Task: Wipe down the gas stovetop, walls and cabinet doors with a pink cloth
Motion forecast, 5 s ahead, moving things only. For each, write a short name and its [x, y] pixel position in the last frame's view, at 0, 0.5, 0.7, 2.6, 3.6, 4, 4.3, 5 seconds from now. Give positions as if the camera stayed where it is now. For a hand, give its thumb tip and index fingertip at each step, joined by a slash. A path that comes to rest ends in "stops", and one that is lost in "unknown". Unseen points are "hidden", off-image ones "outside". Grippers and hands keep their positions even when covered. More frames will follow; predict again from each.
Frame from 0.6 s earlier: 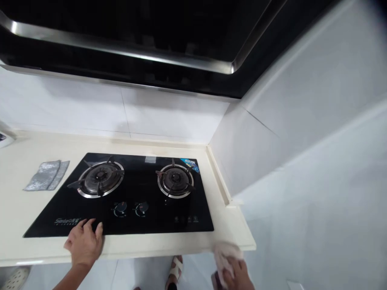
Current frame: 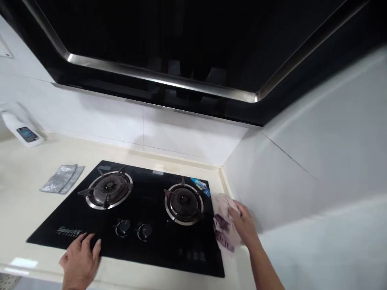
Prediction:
pink cloth: [226, 224] [209, 200] [214, 210] hidden [150, 207] [152, 213] [151, 214] [174, 242]
left hand: [96, 241]/[94, 235] [97, 239]/[92, 237] [98, 239]/[93, 236] [97, 245]/[96, 239] [93, 249]/[94, 241] stops
right hand: [230, 207]/[230, 202] [208, 190]/[204, 188] [209, 198]/[206, 196] unknown

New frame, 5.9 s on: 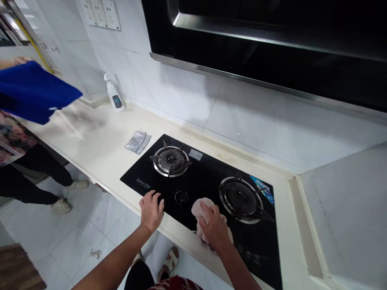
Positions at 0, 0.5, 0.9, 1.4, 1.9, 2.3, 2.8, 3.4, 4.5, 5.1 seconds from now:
pink cloth: [209, 221] [243, 256] [218, 243] [181, 231] [143, 198] [159, 187] [181, 186] [167, 204] [156, 193] [141, 160]
left hand: [161, 199]/[159, 194] [161, 199]/[160, 194] [162, 200]/[160, 194] [157, 212]/[159, 205] [149, 209]/[153, 189] [150, 193]/[157, 179] [190, 184]/[195, 178] [163, 213]/[165, 196] [162, 201]/[166, 188] [144, 160]/[147, 154]
right hand: [200, 218]/[203, 208] [249, 251]/[246, 237] [211, 245]/[211, 227] [173, 232]/[172, 217] [183, 218]/[182, 213] [204, 230]/[210, 225] stops

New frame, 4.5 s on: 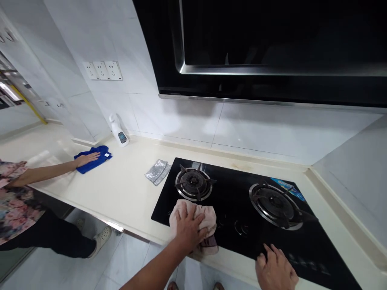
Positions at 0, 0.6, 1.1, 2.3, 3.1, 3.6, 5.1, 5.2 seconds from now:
pink cloth: [195, 225] [166, 191] [178, 233] [119, 223] [217, 256] outside hidden hidden
left hand: [205, 232]/[203, 215] [169, 191]/[169, 183] [184, 240]/[183, 230] [119, 232]/[119, 222] [226, 276]/[233, 263] outside [245, 250]/[244, 241] [245, 250]/[244, 241]
right hand: [262, 256]/[263, 246] [262, 257]/[264, 248] [262, 256]/[265, 248] [263, 254]/[265, 245] [276, 257]/[268, 251] outside unknown

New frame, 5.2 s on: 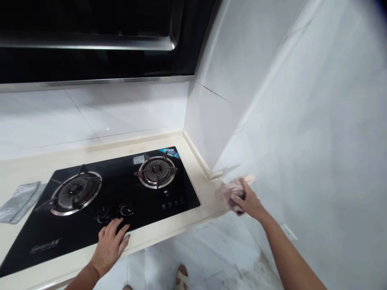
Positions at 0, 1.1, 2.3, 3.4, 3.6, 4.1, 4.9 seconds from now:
pink cloth: hidden [187, 160] [196, 190] [191, 171] [201, 192] [234, 214] [235, 202]

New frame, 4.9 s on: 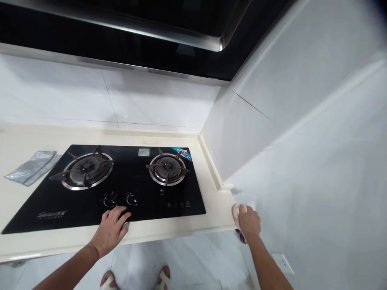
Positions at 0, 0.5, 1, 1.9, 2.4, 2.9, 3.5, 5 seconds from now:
pink cloth: [241, 219] [227, 220] [160, 234] [242, 219] [189, 201] [154, 202] [151, 227] [138, 203]
left hand: [126, 222]/[130, 215] [126, 224]/[131, 216] [125, 224]/[130, 216] [125, 223]/[130, 216] [127, 226]/[131, 218] [127, 228]/[130, 217] [127, 228]/[129, 221] [56, 235]/[62, 229]
right hand: [238, 208]/[238, 207] [224, 213]/[232, 205] [135, 254]/[135, 241] [242, 209]/[256, 200] [180, 197]/[184, 186] [151, 195]/[146, 183] [145, 228]/[146, 221] [125, 227]/[120, 228]

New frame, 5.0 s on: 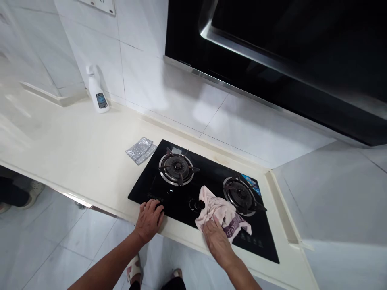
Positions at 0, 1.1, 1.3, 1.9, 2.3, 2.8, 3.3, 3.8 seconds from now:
pink cloth: [221, 215] [211, 233] [216, 237] [167, 229] [213, 178] [194, 187] [174, 204] [138, 223]
left hand: [162, 212]/[164, 209] [161, 210]/[163, 207] [161, 210]/[163, 207] [157, 208]/[159, 205] [121, 217]/[122, 212] [123, 233]/[125, 228] [144, 227]/[146, 219] [119, 218]/[122, 206]
right hand: [207, 231]/[200, 230] [206, 251]/[205, 255] [224, 241]/[224, 244] [161, 238]/[160, 230] [215, 181]/[220, 174] [189, 189]/[193, 184] [165, 214]/[166, 207] [150, 207]/[150, 194]

